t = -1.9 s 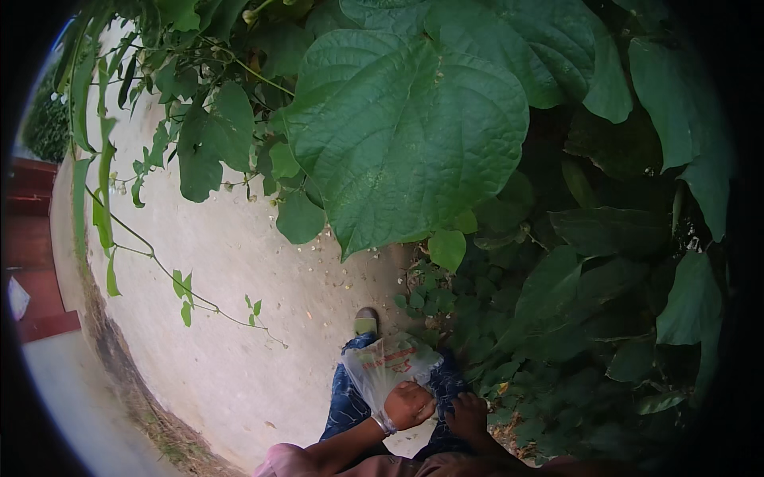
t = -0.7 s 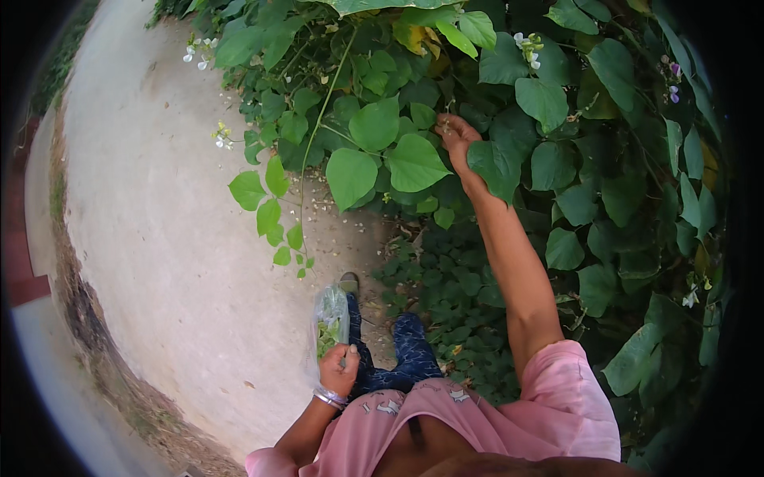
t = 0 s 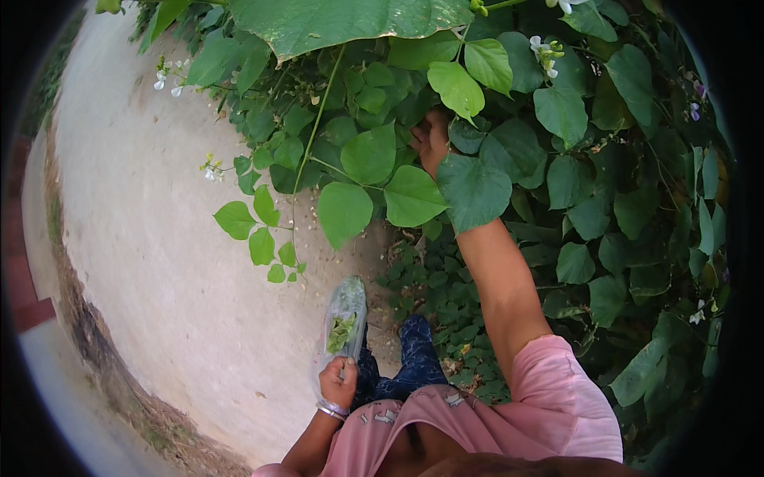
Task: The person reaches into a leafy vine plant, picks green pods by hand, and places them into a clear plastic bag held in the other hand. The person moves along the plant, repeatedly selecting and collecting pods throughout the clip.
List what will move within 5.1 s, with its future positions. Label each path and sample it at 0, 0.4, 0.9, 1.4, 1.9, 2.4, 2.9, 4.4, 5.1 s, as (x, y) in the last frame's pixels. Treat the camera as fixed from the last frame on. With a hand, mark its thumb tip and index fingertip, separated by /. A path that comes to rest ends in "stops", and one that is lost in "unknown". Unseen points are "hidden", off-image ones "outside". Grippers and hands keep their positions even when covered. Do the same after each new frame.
clear plastic bag: (343, 324) (339, 330) (339, 333) (346, 321) (343, 337) (348, 328) (346, 327) (354, 327) (365, 337)
green bean pod: hidden hidden hidden (467, 90) (458, 81) (448, 72) hidden hidden (435, 234)
left hand: (349, 359)/(353, 370) (350, 357)/(351, 367) (353, 358)/(353, 366) (355, 356)/(355, 364) (357, 356)/(357, 365) (360, 356)/(360, 365) (358, 355)/(358, 363) (367, 355)/(366, 362) (395, 352)/(399, 364)
right hand: (431, 114)/(426, 107) (449, 92)/(437, 83) (480, 108)/(489, 95) (477, 96)/(472, 85) (467, 98)/(468, 83) (449, 78)/(447, 65) (421, 64)/(419, 56) (448, 72)/(446, 73) (476, 211)/(464, 198)

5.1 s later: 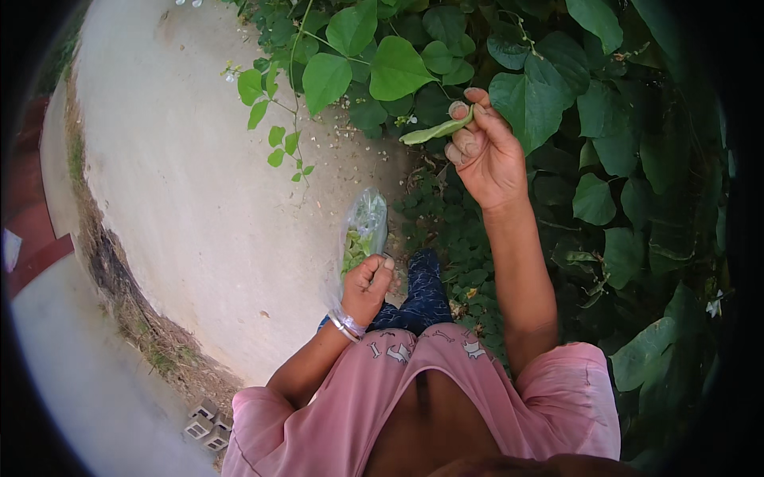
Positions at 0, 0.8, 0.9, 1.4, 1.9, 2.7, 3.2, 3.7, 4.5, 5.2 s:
clear plastic bag: (361, 242) (409, 258) (412, 264) (413, 255) (389, 217) (436, 232) (535, 217) (537, 160) (462, 62) (513, 94)
left hand: (389, 263)/(392, 278) (455, 303)/(447, 317) (453, 299)/(449, 313) (439, 278)/(426, 299) (378, 224)/(369, 248) (407, 230)/(400, 253) (531, 227)/(510, 263) (538, 134)/(518, 152) (540, 108)/(522, 121) (540, 126)/(520, 139)
right hand: (484, 110)/(470, 95) (389, 269)/(377, 260) (396, 265)/(386, 257) (485, 225)/(472, 210) (676, 412)/(681, 387) unknown

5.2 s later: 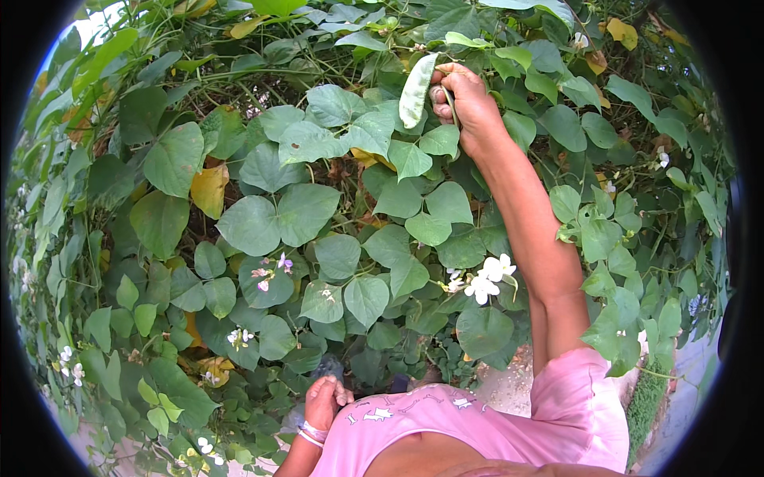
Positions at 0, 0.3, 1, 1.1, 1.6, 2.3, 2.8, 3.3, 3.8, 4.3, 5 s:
clear plastic bag: (313, 388) (313, 386) (312, 384) (312, 383) (326, 386) (370, 444) (372, 457) (373, 439) (357, 433) (329, 404) (304, 398)
green bean pod: (452, 117) (454, 128) (457, 105) (462, 107) (459, 135) hidden hidden hidden hidden hidden hidden
pale flat green bean pod: (415, 91) (415, 91) (436, 81) (447, 86) (468, 112) (414, 396) (389, 427) hidden hidden hidden hidden
left hand: (332, 376)/(336, 392) (330, 378)/(336, 393) (327, 379)/(332, 394) (326, 378)/(332, 393) (340, 385)/(345, 398) (432, 432)/(431, 444) (469, 426)/(459, 439) (460, 416)/(454, 431) (443, 414)/(440, 428) (395, 397)/(395, 416) (359, 380)/(362, 396)
right hand: (442, 81)/(435, 74) (438, 75)/(435, 82) (450, 49)/(445, 58) (447, 56)/(438, 61) (446, 85)/(436, 77) (386, 399)/(378, 403) (368, 435)/(370, 437) (367, 423)/(366, 416) (398, 420)/(391, 421) (554, 217)/(502, 186) (422, 49)/(429, 49)

